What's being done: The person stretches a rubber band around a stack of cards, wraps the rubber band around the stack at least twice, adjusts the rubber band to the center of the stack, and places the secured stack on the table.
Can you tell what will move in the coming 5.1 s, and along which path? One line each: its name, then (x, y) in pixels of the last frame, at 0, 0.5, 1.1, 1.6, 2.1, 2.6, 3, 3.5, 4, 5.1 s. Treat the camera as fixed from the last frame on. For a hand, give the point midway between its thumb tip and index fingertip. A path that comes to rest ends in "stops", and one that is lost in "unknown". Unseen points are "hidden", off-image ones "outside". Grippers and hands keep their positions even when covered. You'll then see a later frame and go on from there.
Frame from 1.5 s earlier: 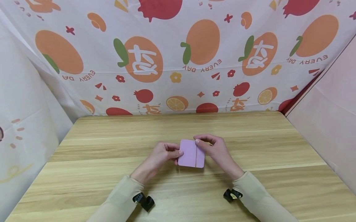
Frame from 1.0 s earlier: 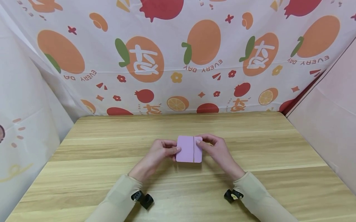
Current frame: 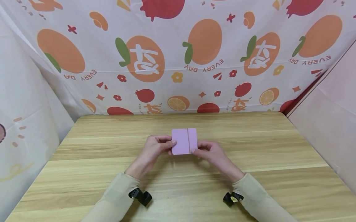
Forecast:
stack of pink cards: (185, 141) (184, 141) (186, 142) (187, 142) (186, 143) (188, 146) (191, 150) (193, 153) (194, 157) (193, 152)
tan rubber band: (189, 141) (189, 141) (190, 142) (190, 142) (189, 143) (191, 146) (194, 151) (196, 154) (196, 157) (195, 153)
left hand: (167, 142) (167, 142) (169, 143) (169, 143) (168, 144) (171, 147) (174, 150) (176, 153) (177, 156) (176, 153)
right hand: (182, 150) (180, 154) (180, 156) (179, 157) (180, 152) (185, 144) (187, 141) (188, 142) (188, 145) (189, 138)

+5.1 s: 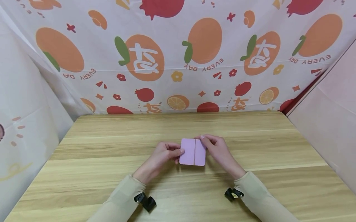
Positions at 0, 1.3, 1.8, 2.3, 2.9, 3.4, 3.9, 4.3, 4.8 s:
stack of pink cards: (192, 152) (187, 142) (188, 142) (186, 143) stops
tan rubber band: (195, 152) (188, 142) (189, 142) (187, 143) stops
left hand: (176, 152) (169, 143) (170, 144) (168, 144) (169, 144) (170, 146) (169, 142) (171, 151) (169, 151)
right hand: (189, 138) (180, 155) (179, 157) (182, 149) (183, 143) (183, 148) (185, 147) (184, 148) (182, 148)

